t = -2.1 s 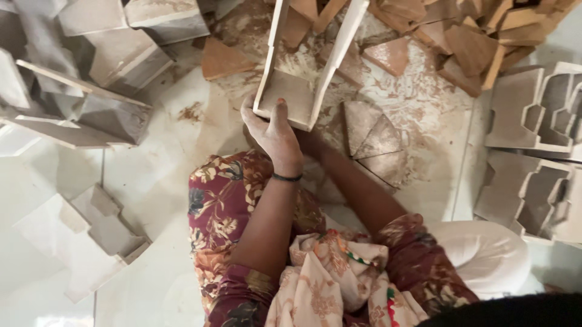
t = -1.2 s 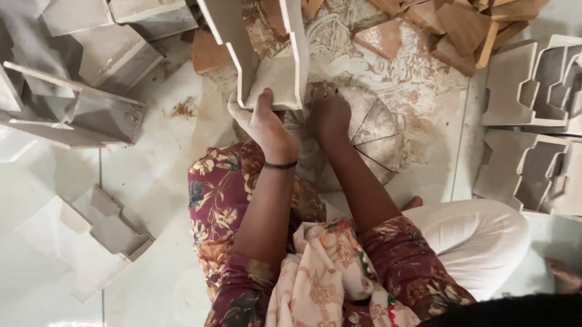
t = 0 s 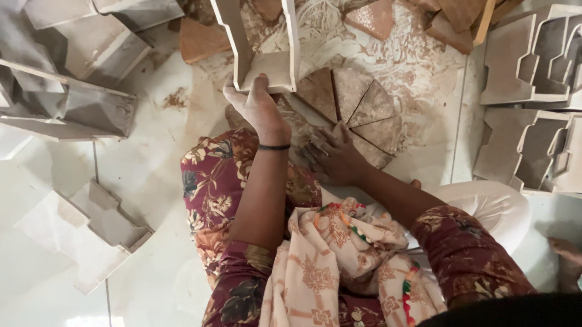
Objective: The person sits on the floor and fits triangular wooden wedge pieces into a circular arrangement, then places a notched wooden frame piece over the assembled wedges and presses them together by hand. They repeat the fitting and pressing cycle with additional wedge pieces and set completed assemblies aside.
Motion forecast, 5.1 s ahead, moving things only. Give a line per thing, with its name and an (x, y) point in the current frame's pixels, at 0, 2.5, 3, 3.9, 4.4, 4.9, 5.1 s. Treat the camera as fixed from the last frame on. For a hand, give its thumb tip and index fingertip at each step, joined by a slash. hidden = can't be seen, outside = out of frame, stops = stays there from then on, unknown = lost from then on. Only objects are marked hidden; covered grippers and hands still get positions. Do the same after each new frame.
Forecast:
notched U-shaped wooden frame: (264, 50) (122, 69) (180, 55) (194, 32) (207, 27) (204, 32) (200, 29)
dark brown wooden wedge: hidden hidden hidden (294, 123) (302, 107) (328, 96) (330, 95)
pale dusty wooden wedge: (332, 168) (345, 144) stops
left hand: (262, 78)/(241, 72) (182, 120)/(173, 110) (215, 113)/(192, 104) (222, 86)/(196, 79) (226, 83)/(199, 73) stops

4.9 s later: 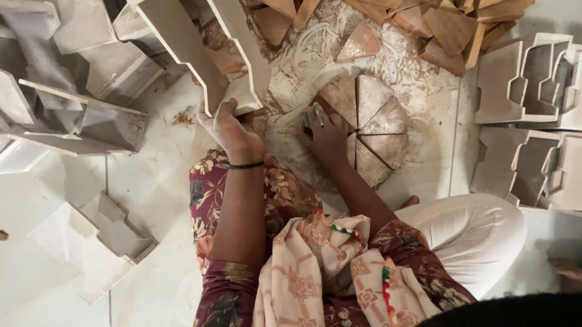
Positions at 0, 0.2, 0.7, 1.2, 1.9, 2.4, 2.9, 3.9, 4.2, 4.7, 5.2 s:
notched U-shaped wooden frame: (214, 55) (209, 56) (209, 59) (206, 64) (212, 61) (216, 56) (243, 55) (372, 122) (377, 114) stops
pale dusty wooden wedge: (388, 148) (388, 148) (388, 148) (388, 148) (388, 148) (388, 148) (391, 144) (375, 133) (383, 139) (378, 141) (371, 140)
pale dusty wooden wedge: hidden hidden (257, 122) (273, 135) (275, 141) (313, 133) (320, 144) (310, 141) (306, 140) (318, 140) (320, 145)
small piece of sandpaper: hidden hidden hidden hidden hidden hidden (421, 151) (389, 128) (412, 105) (397, 106) (391, 132)
left hand: (232, 103)/(207, 92) (230, 100)/(205, 92) (232, 101)/(208, 93) (226, 100)/(206, 95) (228, 100)/(204, 96) (222, 96)/(207, 92) (237, 95)/(219, 87) (309, 119)/(304, 101) (276, 105)/(274, 100) (295, 105)/(284, 101) (313, 62)/(315, 60)
right hand: (297, 135)/(311, 112) (296, 136)/(308, 111) (257, 137)/(248, 122) (285, 140)/(276, 125) (280, 153)/(266, 143) (313, 156)/(299, 148) (410, 130)/(417, 129) (388, 117)/(394, 118) (413, 95)/(415, 87) (395, 100)/(396, 85) (388, 124)/(397, 119)

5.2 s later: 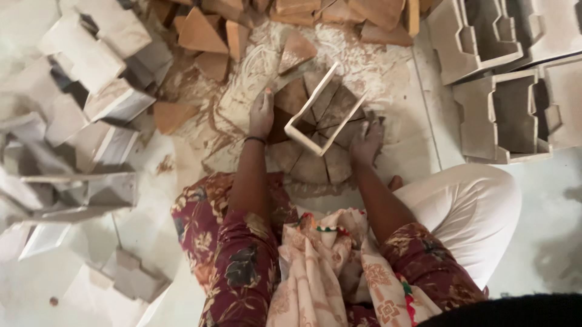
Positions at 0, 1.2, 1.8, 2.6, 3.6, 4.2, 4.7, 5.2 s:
notched U-shaped wooden frame: (322, 114) (322, 114) (322, 114) (317, 111) (318, 121) (328, 124) (327, 124) (321, 130)
dark brown wooden wedge: (279, 125) (264, 124) stops
brown dusty wooden wedge: (292, 97) (291, 111) (282, 105) stops
small piece of sandpaper: (373, 120) (357, 140) (374, 122) (403, 95) (356, 88) (301, 147) hidden hidden
left hand: (270, 82)/(276, 79) (317, 78)/(321, 84) (257, 73)/(269, 72) (308, 120)/(286, 93) (277, 118)/(262, 110) (272, 131)/(280, 128) (292, 123)/(279, 123) (283, 125)/(282, 124)
right hand: (366, 114)/(375, 106) (328, 161)/(348, 136) (357, 122)/(373, 110) (406, 93)/(401, 88) (349, 90)/(360, 71) (299, 153)/(295, 135) (317, 142)/(319, 128) (334, 124)/(336, 113)

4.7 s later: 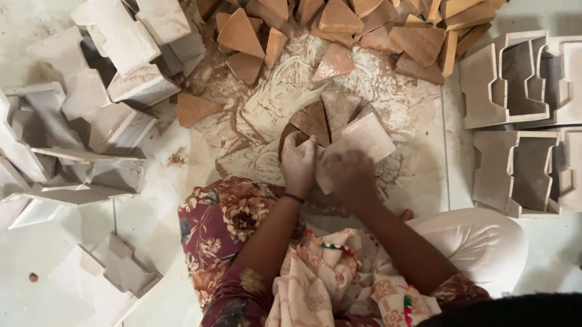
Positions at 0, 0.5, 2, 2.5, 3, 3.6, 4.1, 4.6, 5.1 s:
notched U-shaped wooden frame: (353, 147) (346, 152) (344, 154) (345, 156) (348, 154) (348, 152) (347, 156) stops
left hand: (313, 137)/(299, 135) (304, 138)/(302, 136) (303, 139)/(304, 139) (305, 138)/(306, 139) stops
right hand: (334, 161)/(339, 148) (353, 146)/(357, 135) (361, 144)/(365, 131) (368, 143)/(366, 127) (363, 138)/(368, 126) (354, 148)/(352, 137) (361, 141)/(359, 127) (356, 144)/(360, 138) (362, 140)/(367, 137)

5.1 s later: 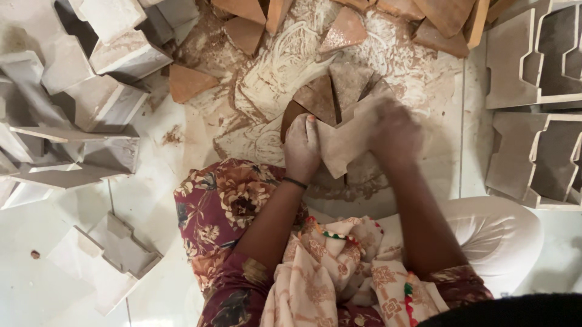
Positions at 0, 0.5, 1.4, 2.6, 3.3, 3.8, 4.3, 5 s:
notched U-shaped wooden frame: (353, 136) (355, 134) (357, 133) (364, 131) (357, 135) (358, 136) (356, 137) (368, 129)
small piece of sandpaper: hidden (385, 109) (395, 105) (330, 168) (378, 138) (375, 146) (391, 116) (340, 144)
right hand: (370, 117)/(376, 113) (379, 122)/(388, 101) (380, 118)/(388, 105) (342, 170)/(340, 160) (375, 162)/(368, 137) (373, 156)/(366, 143) (378, 135)/(379, 123) (344, 146)/(351, 135)

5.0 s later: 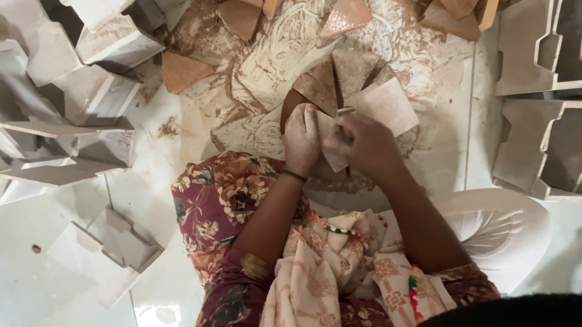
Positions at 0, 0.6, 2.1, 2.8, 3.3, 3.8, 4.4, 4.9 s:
notched U-shaped wooden frame: (371, 116) (359, 128) (360, 126) (372, 115) (372, 114) (369, 118) (360, 128) (359, 126)
small piece of sandpaper: (342, 133) (386, 103) (393, 93) (332, 135) (329, 132) (339, 147) (395, 105) (400, 90)
right hand: (346, 135)/(353, 123) (366, 112)/(386, 102) (377, 108)/(381, 93) (337, 138)/(345, 124) (332, 140)/(342, 130) (342, 156)/(345, 146) (378, 119)/(389, 111) (379, 95)/(397, 87)

